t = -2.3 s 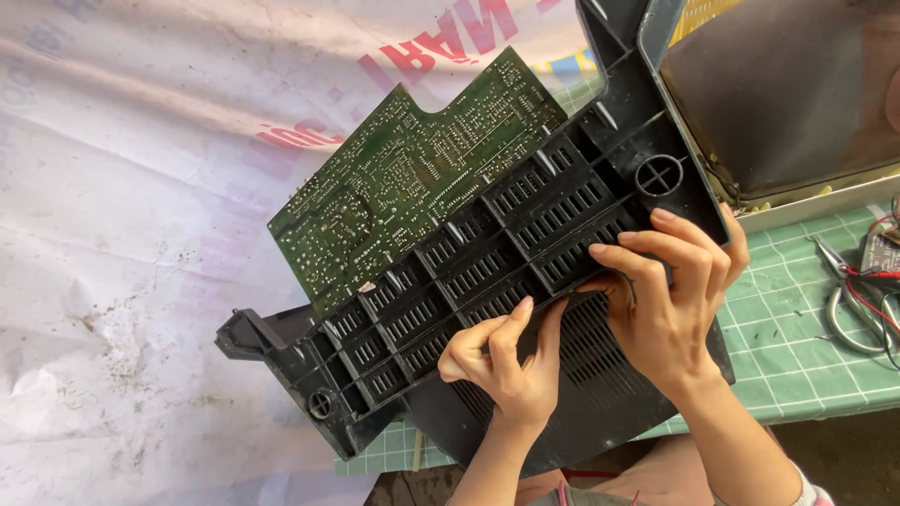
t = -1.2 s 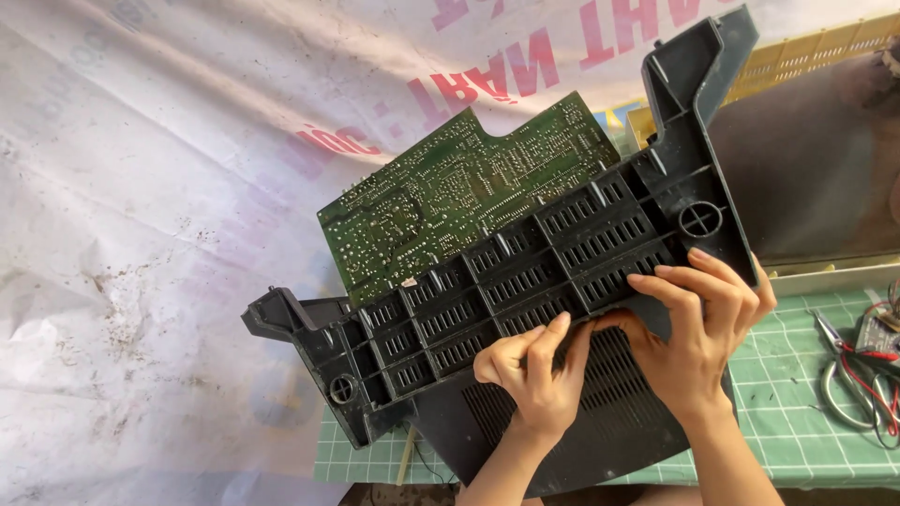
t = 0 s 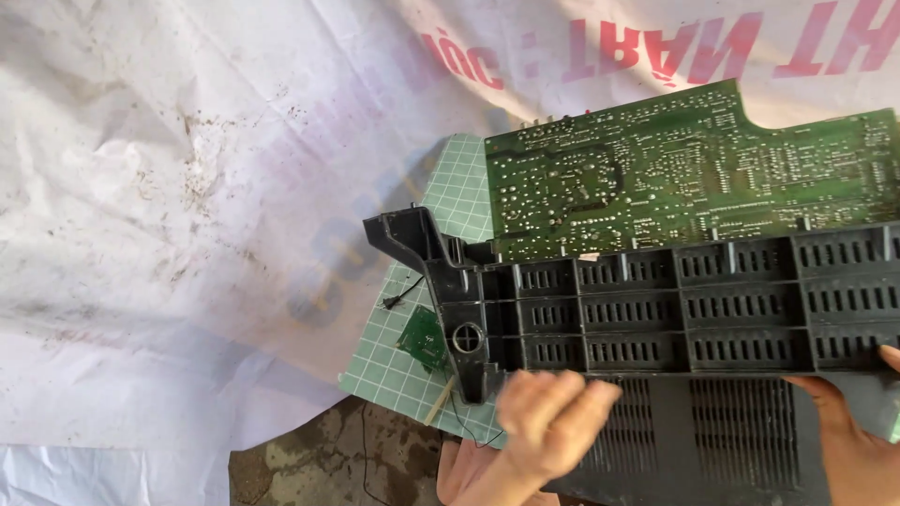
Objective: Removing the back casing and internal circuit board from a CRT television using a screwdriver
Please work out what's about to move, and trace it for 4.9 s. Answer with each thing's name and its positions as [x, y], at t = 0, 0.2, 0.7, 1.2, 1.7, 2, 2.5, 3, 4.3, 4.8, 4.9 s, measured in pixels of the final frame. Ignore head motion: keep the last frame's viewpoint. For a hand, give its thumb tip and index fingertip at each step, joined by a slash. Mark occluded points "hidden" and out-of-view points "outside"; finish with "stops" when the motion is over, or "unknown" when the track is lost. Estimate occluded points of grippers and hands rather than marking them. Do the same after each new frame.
black plastic TV back casing: [731, 368] [724, 367] [675, 369] [673, 369] [685, 367] [689, 364] [682, 372] [673, 366] [681, 364] [687, 365] [691, 368]
left hand: [615, 387]/[601, 382] [590, 398]/[559, 388] [618, 379]/[580, 364] [655, 366]/[638, 360] [658, 362]/[652, 363] [649, 355]/[655, 366] [638, 361]/[652, 375] [666, 364]/[648, 367] [656, 361]/[649, 370] [673, 364]/[656, 362] [677, 366]/[658, 361]
right hand: [810, 392]/[811, 373] [738, 405]/[803, 371] [670, 371]/[713, 348] [696, 364]/[708, 351] [712, 366]/[717, 349] [725, 360]/[722, 352] [739, 370]/[723, 366] [712, 363]/[724, 356] [721, 366]/[729, 359] [728, 370]/[736, 358] [729, 367]/[738, 356]

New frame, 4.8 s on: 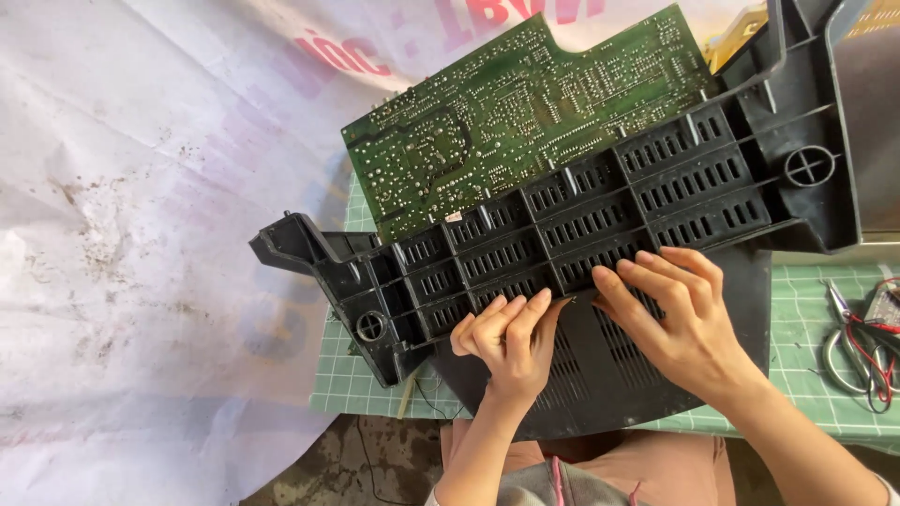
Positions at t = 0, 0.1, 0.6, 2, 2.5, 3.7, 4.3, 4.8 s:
black plastic TV back casing: [570, 292] [571, 292] [556, 272] [555, 269] [557, 254] [556, 251] [575, 250] [584, 245]
large green circuit board: [527, 124] [532, 121] [511, 120] [508, 120] [514, 112] [518, 106] [535, 100] [494, 97]
left hand: [564, 295]/[543, 298] [568, 295]/[545, 296] [573, 284]/[541, 285] [581, 290]/[543, 280] [565, 280]/[558, 271] [529, 282]/[528, 255] [498, 261]/[453, 202] [509, 321]/[488, 290]
right hand: [605, 285]/[600, 272] [606, 282]/[602, 271] [605, 275]/[601, 269] [611, 281]/[609, 257] [700, 308]/[725, 293] [864, 368]/[867, 364] [851, 355]/[885, 329] unknown

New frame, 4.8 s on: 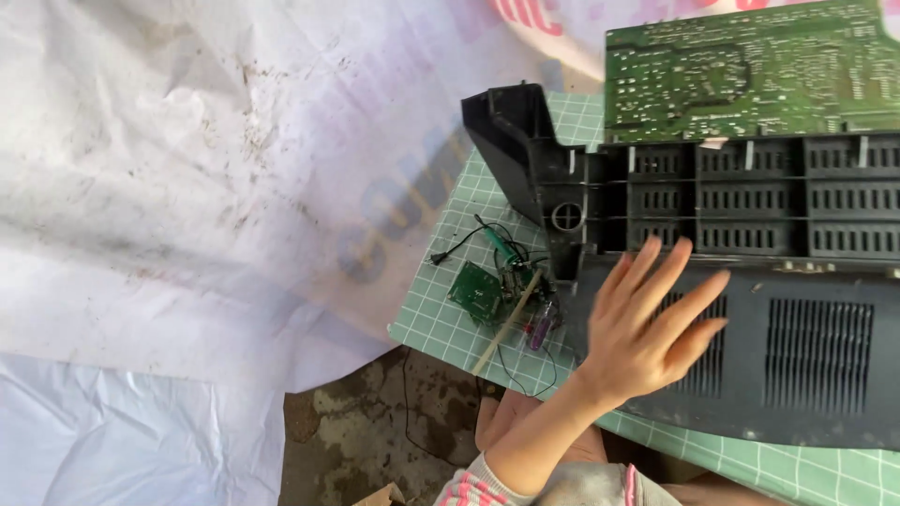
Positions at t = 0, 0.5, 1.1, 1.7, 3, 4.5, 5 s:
black plastic TV back casing: [802, 267] [691, 259] [679, 262] [706, 258] [663, 262] [781, 267] [788, 267]
large green circuit board: [787, 73] [736, 88] stops
purple-handled screwdriver: [544, 318] [544, 318] [544, 318] [544, 318] [544, 318] [653, 398] [686, 371]
teal soldering iron with black cord: [498, 245] [498, 245] [508, 264] [502, 231] [470, 275] [478, 280] [478, 280]
left hand: [720, 319]/[718, 280] [502, 305]/[503, 292] [489, 242]/[473, 233] [495, 204]/[486, 208] [446, 298]/[432, 271] unknown

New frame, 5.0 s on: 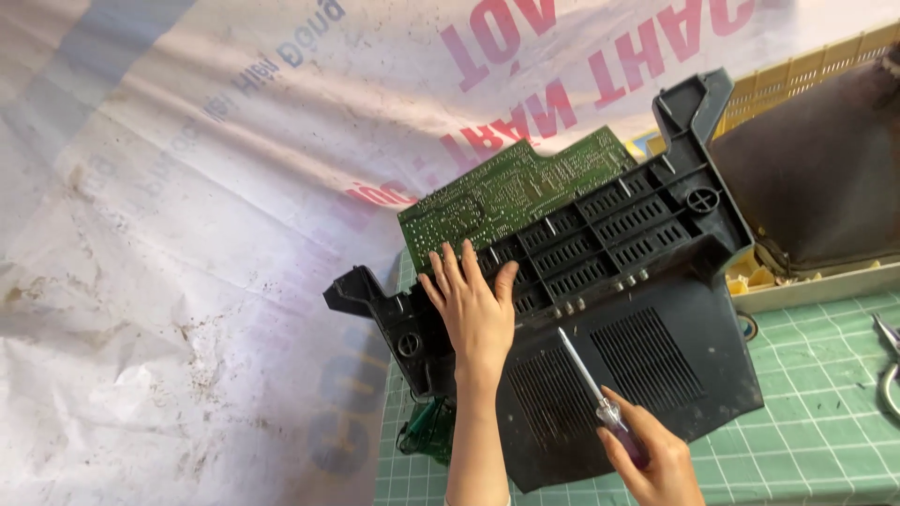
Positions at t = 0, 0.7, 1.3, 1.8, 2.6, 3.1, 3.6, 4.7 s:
black plastic TV back casing: [574, 306] [571, 303] [570, 303] [567, 304] [561, 302] [556, 299] [553, 300] [549, 304]
purple-handled screwdriver: [609, 415] [614, 396] [625, 387] [631, 378] [610, 395] [605, 401] [628, 386] [615, 392]
left hand: [509, 265]/[467, 241] [504, 264]/[474, 238] [503, 264]/[474, 238] [498, 268]/[477, 242] [538, 317]/[533, 296] [527, 338]/[535, 297] [529, 341]/[534, 300] [524, 341]/[532, 303]
right hand: [603, 432]/[603, 391] [604, 407]/[607, 370] [611, 401]/[617, 359] [623, 392]/[606, 384] [595, 413]/[593, 367] [586, 406]/[584, 363] [619, 394]/[597, 361] [595, 408]/[591, 366]

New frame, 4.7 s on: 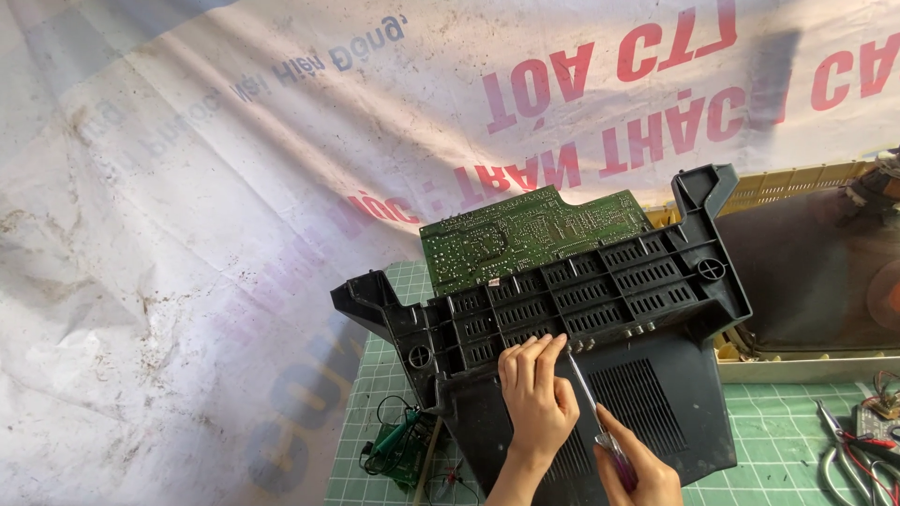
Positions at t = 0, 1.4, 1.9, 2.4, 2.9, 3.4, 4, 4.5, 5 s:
purple-handled screwdriver: [606, 440] [608, 462] [570, 458] [598, 442] [613, 381] [697, 310] [716, 195] [487, 304] [491, 298]
left hand: [545, 374]/[561, 338] [492, 385]/[499, 358] [467, 386]/[472, 353] [455, 388]/[453, 366] [387, 400]/[373, 371] [371, 341]/[332, 335] [439, 274]/[410, 254] [438, 221]/[432, 242] [427, 218]/[442, 232]
right hand: [598, 451]/[598, 409] [599, 472]/[599, 430] [564, 476]/[561, 432] [587, 462]/[593, 428] [603, 403]/[602, 357] [666, 323]/[674, 319] [677, 201]/[693, 218] [482, 317]/[482, 286] [489, 312]/[487, 272]

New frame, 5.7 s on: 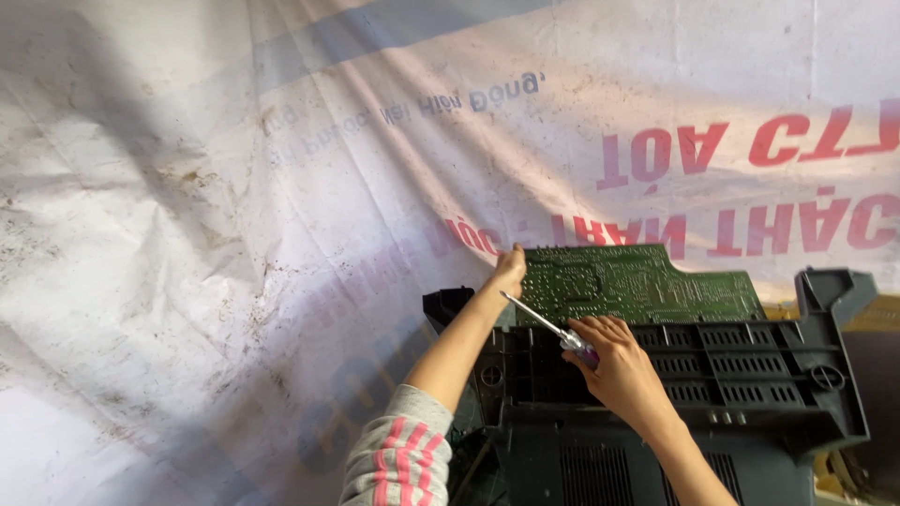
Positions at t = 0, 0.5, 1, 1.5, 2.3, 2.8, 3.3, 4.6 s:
black plastic TV back casing: [658, 415] [649, 420] [654, 409] [663, 409] [651, 405] [657, 408] [659, 404] [696, 406]
large green circuit board: [637, 287] [626, 293] [623, 293] [609, 291] [606, 288] [603, 290] [601, 288] [596, 281]
purple-handled screwdriver: [571, 342] [590, 343] [820, 296] [815, 306] [795, 310] [799, 309] [792, 309] outside
left hand: [515, 246]/[522, 265] [521, 255]/[514, 264] [703, 252]/[691, 249] [770, 276]/[747, 287] [735, 270]/[720, 287] [749, 269]/[721, 282] [740, 266]/[726, 279] [738, 263]/[722, 281]
right hand: [564, 358]/[569, 319] [584, 356]/[584, 322] [789, 307]/[813, 296] [790, 316]/[807, 311] [792, 330]/[798, 302] [795, 329]/[800, 300] [790, 328]/[796, 298] outside/[783, 489]

